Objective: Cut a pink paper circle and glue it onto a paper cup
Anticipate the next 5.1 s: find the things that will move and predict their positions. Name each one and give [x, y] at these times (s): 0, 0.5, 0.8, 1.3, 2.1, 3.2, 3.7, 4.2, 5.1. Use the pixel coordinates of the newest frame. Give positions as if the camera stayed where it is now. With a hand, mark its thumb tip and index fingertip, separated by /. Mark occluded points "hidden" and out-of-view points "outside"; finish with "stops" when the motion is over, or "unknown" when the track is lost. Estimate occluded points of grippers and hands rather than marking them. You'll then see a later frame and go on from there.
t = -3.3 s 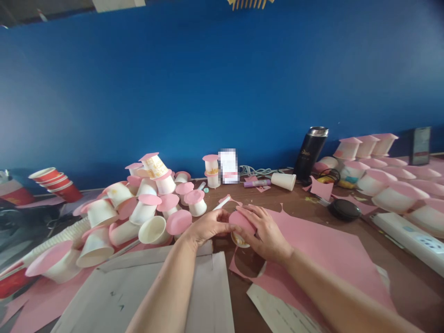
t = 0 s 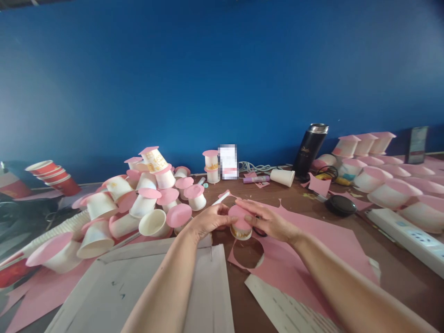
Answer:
left hand: [238, 218]/[234, 213] [237, 215]/[232, 213] [237, 212]/[232, 213] [234, 204]/[234, 214] [237, 205]/[233, 215] stops
right hand: [245, 217]/[235, 201] [247, 213]/[236, 201] [248, 211]/[237, 201] [251, 203]/[241, 196] [246, 202]/[240, 198] [242, 204]/[236, 201] stops

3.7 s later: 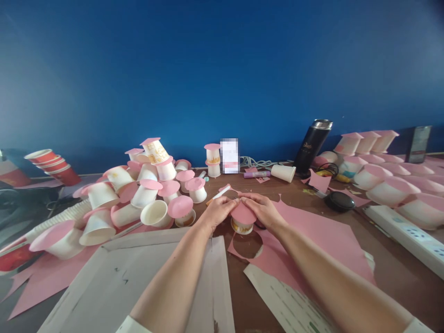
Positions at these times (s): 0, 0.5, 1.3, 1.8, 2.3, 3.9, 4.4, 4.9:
paper cup with pink circle lid: [243, 216] [242, 216] [242, 216] [243, 215] [239, 197] [243, 191] stops
left hand: [241, 199]/[235, 208] [240, 198]/[235, 209] [241, 199]/[235, 209] [245, 219]/[244, 198] [246, 210]/[237, 187] unknown
right hand: [243, 198]/[237, 195] [244, 197]/[238, 198] [244, 197]/[238, 199] [261, 187]/[249, 190] [262, 186]/[251, 190] [250, 195]/[242, 186] stops

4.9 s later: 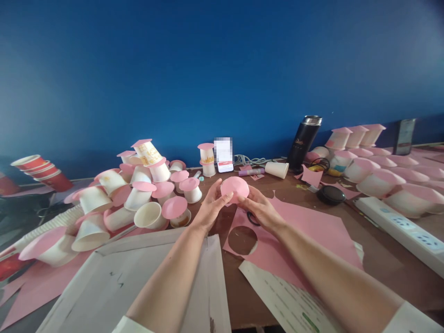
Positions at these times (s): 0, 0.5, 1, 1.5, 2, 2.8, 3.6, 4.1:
paper cup with pink circle lid: [234, 190] [235, 191] [235, 195] [235, 196] [235, 198] [234, 199] [236, 198] [227, 189]
right hand: [240, 195]/[235, 182] [246, 191]/[241, 182] [246, 192]/[243, 183] [245, 193]/[243, 185] [243, 192]/[242, 186] [241, 193]/[241, 186] [244, 192]/[242, 187] [254, 185]/[244, 185]

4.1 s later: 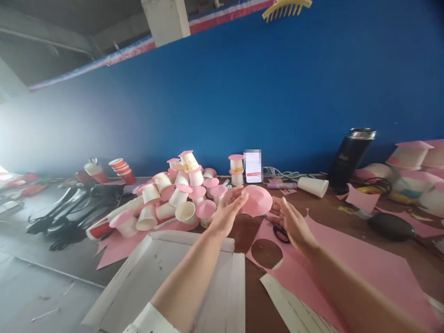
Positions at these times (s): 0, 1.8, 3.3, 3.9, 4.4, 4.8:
paper cup with pink circle lid: [254, 200] [176, 167] stops
white paper cup: [312, 186] [312, 186] [312, 186] [312, 186] [310, 185] [285, 173]
left hand: [245, 193]/[243, 186] [199, 199]/[205, 203] [260, 203]/[262, 203] [259, 204]/[262, 204] [261, 204]/[264, 203] [264, 203]/[263, 198]
right hand: [282, 199]/[272, 198] [271, 206]/[262, 215] [306, 183]/[305, 183] [328, 176]/[327, 176] [314, 190]/[315, 186] [292, 180]/[290, 180]

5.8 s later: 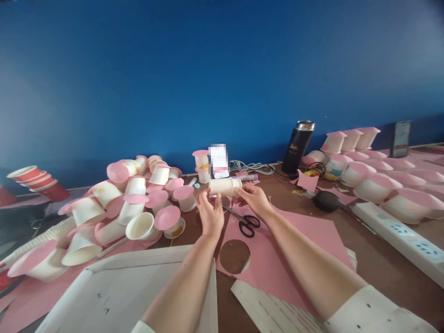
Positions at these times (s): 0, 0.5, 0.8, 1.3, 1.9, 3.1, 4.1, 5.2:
white paper cup: [221, 187] [222, 186] [226, 184] [225, 185] [221, 184] [211, 186] [220, 211] [221, 207]
white paper cup: [237, 187] [254, 177] [266, 175] stops
black scissors: [246, 223] [246, 223] [246, 223] [246, 223] [242, 224] [252, 214] stops
left hand: [220, 195]/[211, 190] [216, 194]/[214, 194] [222, 196]/[221, 195] [222, 196]/[220, 196] [218, 193]/[216, 194] [209, 191]/[207, 192] [213, 198]/[212, 197] [220, 202]/[216, 189]
right hand: [235, 188]/[235, 192] [260, 176]/[257, 181] [272, 180]/[273, 180] [269, 178]/[271, 173] [243, 222]/[240, 218] [222, 222]/[219, 224] [239, 195]/[237, 190] [246, 191]/[243, 190]

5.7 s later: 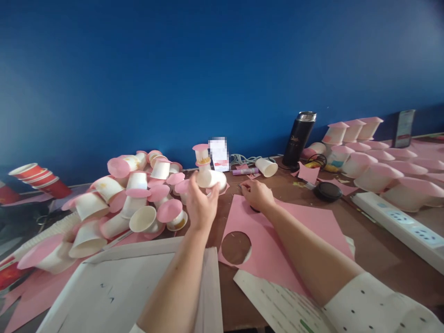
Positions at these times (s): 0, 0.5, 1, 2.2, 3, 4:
white paper cup: [212, 180] [230, 199] stops
white and orange pen: hidden hidden [213, 192] [242, 174] [262, 166] [232, 186]
left hand: [216, 185]/[198, 173] [217, 189]/[211, 181] [208, 200]/[208, 200] [230, 191]/[225, 187] [215, 186]/[211, 190] [212, 199]/[209, 199]
right hand: [244, 186]/[241, 186] [243, 187]/[240, 187] [242, 188]/[239, 189] [238, 172]/[234, 180] [255, 162]/[256, 165] [223, 203]/[228, 182]

